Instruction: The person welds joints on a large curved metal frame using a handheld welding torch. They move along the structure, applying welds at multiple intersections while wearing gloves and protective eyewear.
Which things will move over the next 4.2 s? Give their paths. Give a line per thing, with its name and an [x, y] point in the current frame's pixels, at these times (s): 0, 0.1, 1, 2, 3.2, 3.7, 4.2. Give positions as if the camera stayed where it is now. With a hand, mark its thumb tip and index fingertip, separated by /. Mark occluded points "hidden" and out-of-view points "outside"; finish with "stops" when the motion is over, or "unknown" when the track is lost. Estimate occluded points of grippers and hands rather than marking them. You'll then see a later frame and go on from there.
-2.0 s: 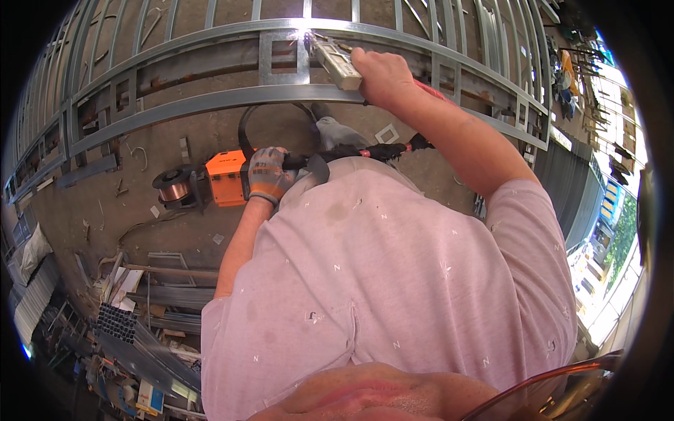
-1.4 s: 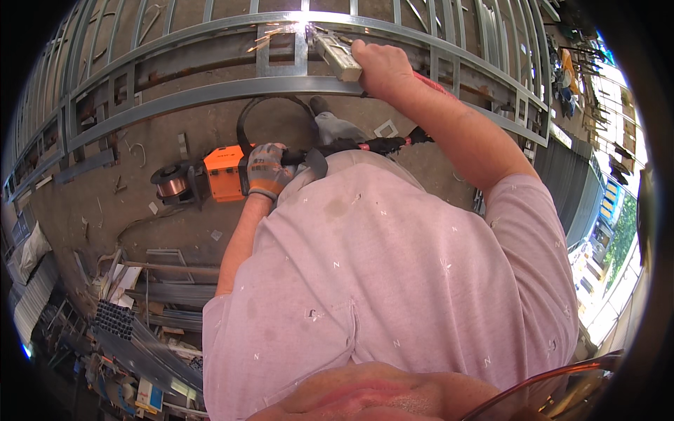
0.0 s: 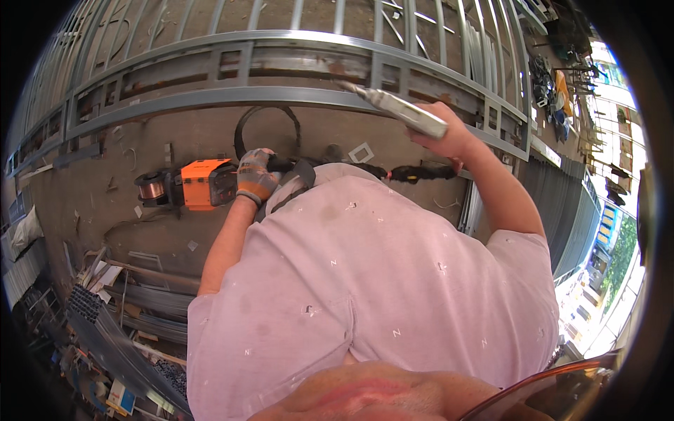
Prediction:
silver handheld welding torch: [405, 113] [399, 101] [391, 80] [391, 81] [417, 91] stops
black sleeved torch cable: [280, 165] [298, 164] [343, 161] [350, 160] [361, 155] stops
left hand: [271, 168]/[272, 154] [285, 168]/[287, 153] [330, 165]/[333, 153] [336, 164]/[338, 151] [344, 159]/[347, 146] [347, 158]/[351, 145] [349, 159]/[354, 145]
right hand: [413, 137]/[410, 123] [414, 123]/[415, 111] [413, 94]/[411, 88] [414, 91]/[411, 86] [433, 106]/[435, 99] [436, 103]/[433, 96] [436, 100]/[433, 94]

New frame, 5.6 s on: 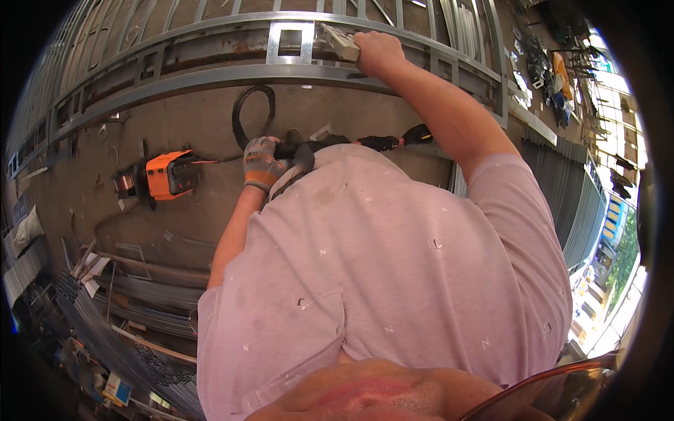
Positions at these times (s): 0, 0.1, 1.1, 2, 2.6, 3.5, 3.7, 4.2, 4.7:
silver handheld welding torch: [341, 43] [358, 45] [443, 76] [446, 75] [448, 75] [459, 81] [466, 85] stops
black sleeved torch cable: [284, 151] [288, 164] [377, 151] [393, 142] [396, 140] [401, 138] [406, 137] [410, 138] [413, 138]
left hand: [276, 157]/[278, 143] [279, 169]/[279, 155] [362, 155]/[363, 140] [383, 147]/[379, 134] [381, 148]/[382, 132] [385, 143]/[387, 130] [388, 144]/[389, 130] [396, 144]/[397, 131] [396, 145]/[400, 130]
right hand: [363, 55]/[363, 48] [376, 58]/[377, 53] [460, 93]/[458, 85] [460, 88]/[460, 77] [461, 87]/[463, 77] [474, 96]/[472, 86] [480, 101]/[479, 93] [477, 99]/[478, 90] [477, 95]/[478, 89]

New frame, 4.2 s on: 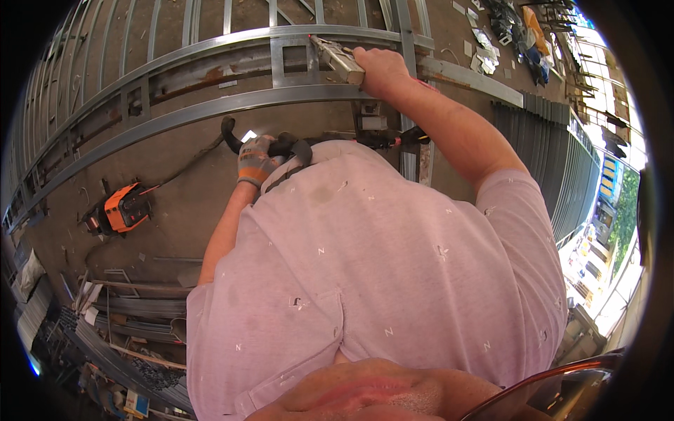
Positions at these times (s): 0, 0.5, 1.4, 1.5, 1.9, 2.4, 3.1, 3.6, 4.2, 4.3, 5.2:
silver handheld welding torch: [341, 62] [341, 63] [347, 64] [347, 63] [353, 64] [409, 124] [387, 153] [388, 133] [323, 149] [306, 164] [185, 209]
black sleeved torch cable: [279, 147] [283, 146] [281, 146] [280, 146] [279, 147] [280, 151] [275, 158] [263, 155] [218, 200] [215, 217] [162, 256]
left hand: [274, 154]/[273, 140] [276, 155]/[278, 137] [275, 155]/[276, 140] [274, 155]/[275, 140] [277, 156]/[272, 140] [274, 164]/[273, 148] [264, 174]/[266, 161] [266, 169]/[258, 153] [236, 198]/[234, 187] [235, 211]/[232, 201] [197, 254]/[188, 243]
right hand: [363, 74]/[363, 62] [363, 69]/[363, 61] [368, 74]/[367, 62] [369, 73]/[368, 64] [375, 79]/[373, 68] [410, 138]/[415, 127] [392, 170]/[395, 150] [392, 148]/[396, 134] [331, 168]/[336, 149] [315, 183]/[319, 163] [197, 221]/[191, 203]

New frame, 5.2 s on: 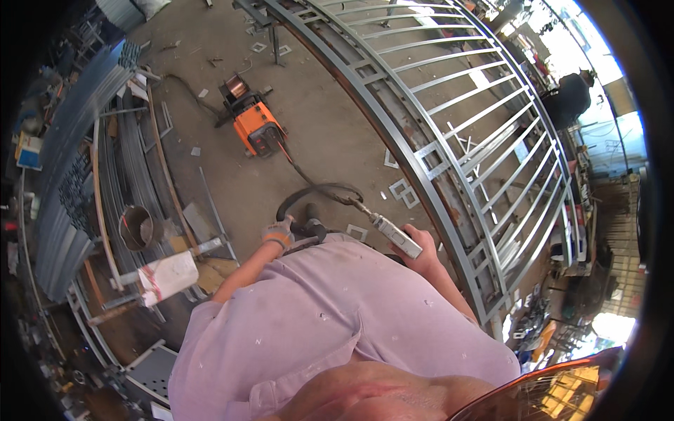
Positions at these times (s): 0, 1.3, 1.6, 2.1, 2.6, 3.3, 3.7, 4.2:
silver handheld welding torch: [394, 234] [382, 81] [316, 38] outside [214, 8] [205, 1] [210, 4] outside
black sleeved torch cable: [295, 202] [280, 116] [248, 105] [213, 59] [200, 37] [191, 28] [205, 15] hidden
left hand: [288, 233]/[292, 220] [208, 232]/[207, 233] [190, 248]/[187, 253] [183, 206]/[184, 208] [139, 145]/[137, 148] [129, 61]/[120, 57] [130, 62]/[120, 58] [120, 64]/[117, 68]
right hand: [390, 247]/[400, 238] [359, 90]/[364, 89] [303, 50]/[306, 50] [234, 11]/[236, 9] [208, 14]/[212, 11] [202, 8]/[204, 5] [207, 10]/[210, 7] outside

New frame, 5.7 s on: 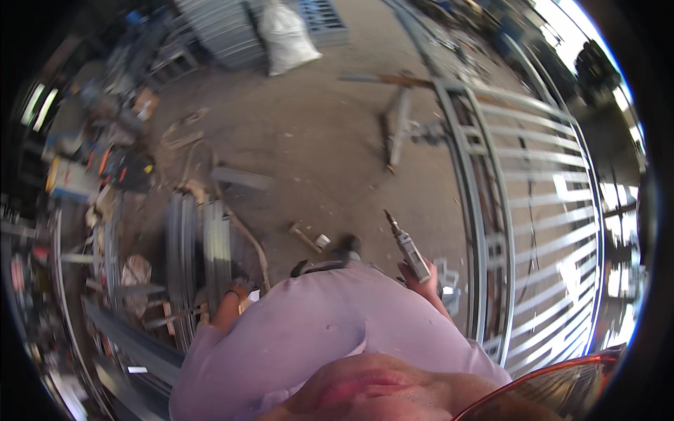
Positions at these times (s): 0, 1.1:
silver handheld welding torch: [411, 253] [393, 140]
left hand: [254, 282]/[247, 280] [255, 90]/[252, 95]
right hand: [400, 263]/[406, 263] [384, 147]/[395, 147]

